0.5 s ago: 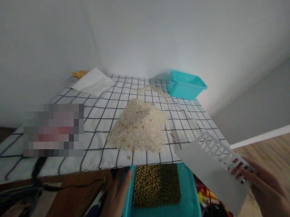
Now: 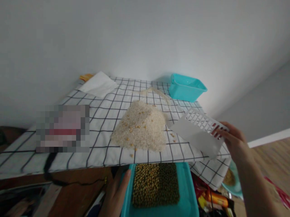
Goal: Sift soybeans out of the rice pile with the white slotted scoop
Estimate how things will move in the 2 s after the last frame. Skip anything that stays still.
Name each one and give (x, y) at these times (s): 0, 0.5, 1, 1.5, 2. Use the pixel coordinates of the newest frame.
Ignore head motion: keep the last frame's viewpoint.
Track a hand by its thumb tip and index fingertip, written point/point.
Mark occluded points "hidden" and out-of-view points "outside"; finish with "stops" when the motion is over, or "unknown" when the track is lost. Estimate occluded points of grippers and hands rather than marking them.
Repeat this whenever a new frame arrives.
white slotted scoop: (198, 132) (197, 126) (195, 124) (201, 134) (199, 162)
teal tray of beans: (160, 193) (157, 193) (150, 193) (150, 194) (150, 196)
right hand: (216, 130)/(214, 127) (212, 124)/(210, 121) (210, 120)/(208, 118) (217, 129)/(215, 128) (219, 151)/(214, 150)

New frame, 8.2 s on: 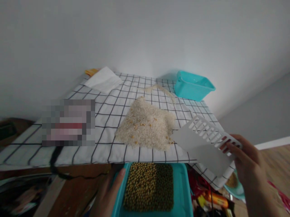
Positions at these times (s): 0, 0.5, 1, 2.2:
white slotted scoop: (206, 144) (206, 148) (205, 146) (211, 156)
left hand: (121, 183)/(124, 171) (118, 178)/(122, 170) (117, 174)/(121, 167) (118, 172)/(121, 165)
right hand: (227, 143)/(224, 141) (229, 146)/(226, 144) (227, 145)/(225, 144) (236, 153)/(233, 152)

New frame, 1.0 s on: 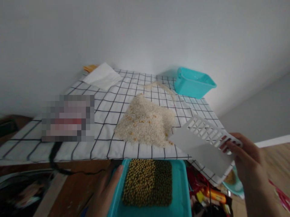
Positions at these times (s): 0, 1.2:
white slotted scoop: (205, 143) (211, 153)
right hand: (227, 142)/(225, 141) (236, 150)/(233, 149)

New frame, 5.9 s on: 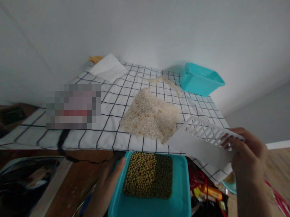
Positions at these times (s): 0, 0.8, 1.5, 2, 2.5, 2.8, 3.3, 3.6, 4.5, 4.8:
white slotted scoop: (204, 141) (200, 137) (210, 137) (209, 133) (208, 138) (209, 140) (213, 151) (191, 134) (181, 138) (183, 130)
left hand: (121, 157)/(124, 153) (123, 156)/(127, 153) (123, 156)/(126, 152) (121, 157)/(124, 154) (121, 156)/(123, 153) (122, 157)/(124, 152) (121, 156)/(125, 153) (119, 157)/(123, 153) (115, 160)/(120, 155) (115, 160)/(121, 155)
right hand: (228, 139)/(226, 138) (222, 135)/(220, 135) (236, 136)/(233, 136) (232, 131)/(229, 129) (233, 135)/(230, 135) (234, 140)/(232, 139) (239, 145)/(236, 144) (212, 132)/(211, 132) (200, 131)/(200, 130) (201, 128)/(202, 127)

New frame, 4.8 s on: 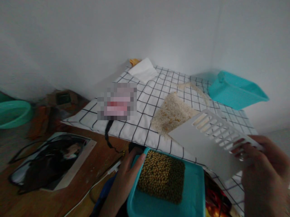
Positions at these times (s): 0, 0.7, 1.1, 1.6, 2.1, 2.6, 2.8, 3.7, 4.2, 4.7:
white slotted scoop: (213, 142) (210, 140) (206, 141) (205, 139) (207, 147) (189, 139) (205, 135) (214, 123) (221, 129) (219, 136)
left hand: (141, 155)/(144, 152) (141, 155)/(141, 151) (142, 155)/(141, 151) (142, 154)/(143, 151) (141, 155)/(143, 151) (141, 154)/(140, 150) stops
right hand: (239, 145)/(239, 144) (235, 142)/(237, 139) (231, 140)/(232, 138) (228, 138)/(228, 136) (233, 144)/(232, 141) (211, 138)/(210, 136) (229, 137)/(229, 135) (240, 127)/(237, 125) (252, 132)/(250, 130) (250, 138)/(248, 136)

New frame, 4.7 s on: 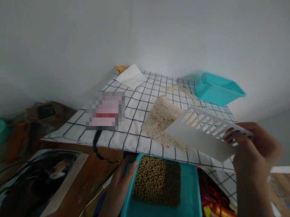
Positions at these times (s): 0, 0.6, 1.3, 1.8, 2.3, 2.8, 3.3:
white slotted scoop: (206, 133) (216, 134) (212, 127) (214, 127) (196, 122) (199, 123) (198, 125)
left hand: (134, 161)/(133, 158) (132, 163)/(133, 159) (127, 163)/(128, 160) (128, 161)/(129, 159) (132, 162)/(133, 157) stops
right hand: (232, 132)/(230, 130) (244, 137)/(241, 133) (240, 129)/(237, 127) (243, 132)/(241, 129) (217, 122)/(214, 120) (222, 124)/(219, 122) (222, 125)/(219, 122)

